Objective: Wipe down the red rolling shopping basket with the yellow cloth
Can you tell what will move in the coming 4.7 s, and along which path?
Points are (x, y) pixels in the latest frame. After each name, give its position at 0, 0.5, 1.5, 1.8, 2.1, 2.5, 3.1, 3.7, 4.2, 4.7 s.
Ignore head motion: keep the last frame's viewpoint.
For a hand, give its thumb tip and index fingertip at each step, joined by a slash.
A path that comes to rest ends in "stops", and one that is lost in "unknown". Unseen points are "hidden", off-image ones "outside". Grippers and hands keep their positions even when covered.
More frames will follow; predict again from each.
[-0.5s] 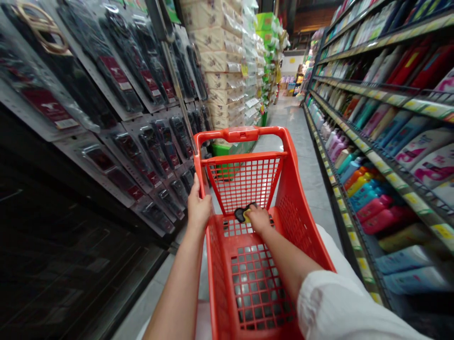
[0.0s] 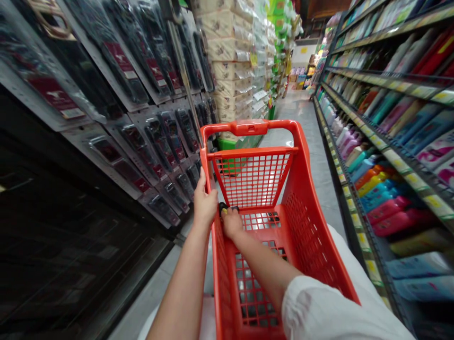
red rolling shopping basket: (261, 234) (259, 235) (254, 234) (259, 230) (259, 230) (264, 238) (257, 233) (252, 220) (257, 223) (259, 226)
yellow and dark grey cloth: (225, 210) (228, 245) (259, 208) (225, 214) (221, 218) (269, 218) (258, 213) (268, 159) (231, 193) (265, 168)
right hand: (227, 215)/(224, 214) (233, 250)/(234, 241) (259, 214)/(255, 213) (233, 216)/(229, 215) (223, 228)/(221, 223) (267, 226)/(264, 225) (262, 215)/(259, 215) (265, 157)/(277, 154) (232, 200)/(228, 201) (264, 175)/(268, 168)

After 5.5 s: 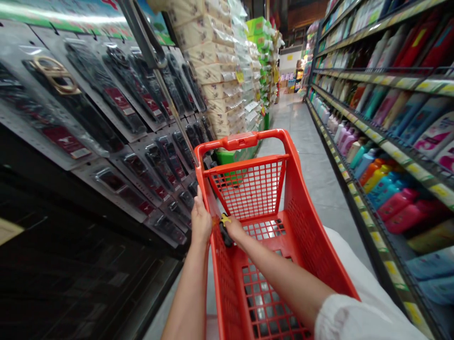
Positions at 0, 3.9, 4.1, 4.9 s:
yellow and dark grey cloth: (226, 228) hidden outside outside
left hand: (197, 194)/(201, 184) (216, 195)/(208, 183) (216, 195)/(209, 183) unknown

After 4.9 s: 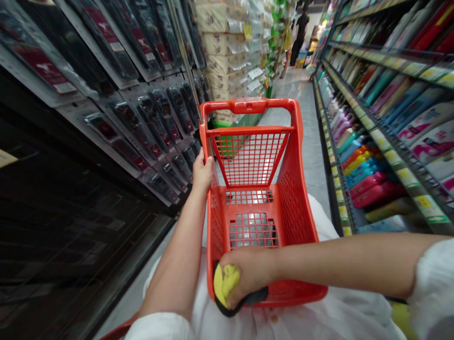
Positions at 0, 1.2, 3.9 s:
yellow and dark grey cloth: (230, 284) (249, 272) (278, 182)
right hand: (244, 312)/(232, 285) (245, 281)/(242, 278) (286, 175)/(287, 179)

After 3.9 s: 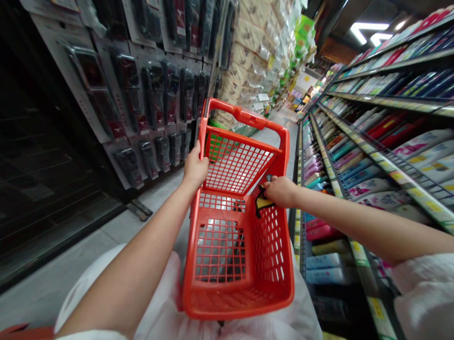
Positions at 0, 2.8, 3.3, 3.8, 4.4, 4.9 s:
yellow and dark grey cloth: (263, 201) hidden hidden (232, 244) (212, 214) (212, 211)

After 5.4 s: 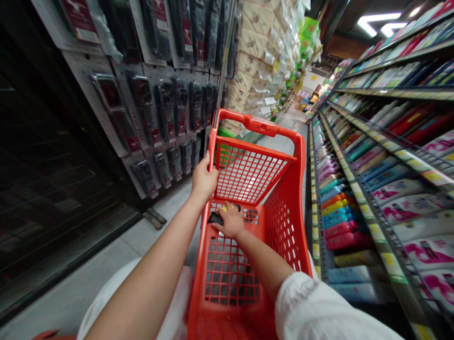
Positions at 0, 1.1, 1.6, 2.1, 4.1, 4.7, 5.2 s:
red rolling shopping basket: (245, 227) hidden (243, 209) (236, 201) (248, 185) (258, 180) (262, 177)
yellow and dark grey cloth: (221, 214) (270, 227) (284, 194) (283, 159) (304, 138) (327, 153) (303, 160)
right hand: (213, 224)/(219, 212) (274, 253)/(271, 250) (289, 197)/(288, 190) (289, 163)/(287, 163) (304, 149)/(307, 142) (330, 147)/(321, 148) (300, 164)/(299, 152)

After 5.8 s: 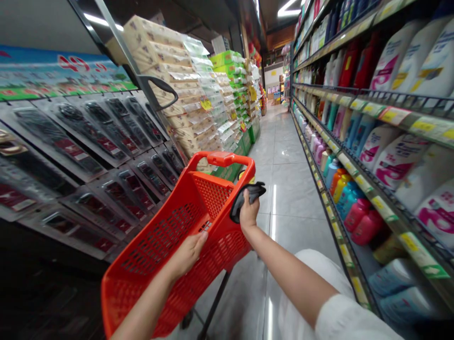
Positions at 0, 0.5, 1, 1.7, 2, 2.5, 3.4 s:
yellow and dark grey cloth: (245, 199) (244, 188) (225, 207) (232, 207) (205, 255) (255, 191) (240, 190)
left hand: (209, 234)/(214, 243) (209, 233)/(219, 241) (202, 230)/(215, 233) (199, 222)/(214, 238) (196, 222)/(208, 243) (201, 223)/(216, 229) (209, 221)/(220, 225)
right hand: (248, 190)/(248, 186) (241, 186)/(244, 175) (230, 217)/(216, 207) (237, 211)/(227, 203) (205, 258)/(197, 260) (257, 188)/(254, 176) (239, 193)/(246, 181)

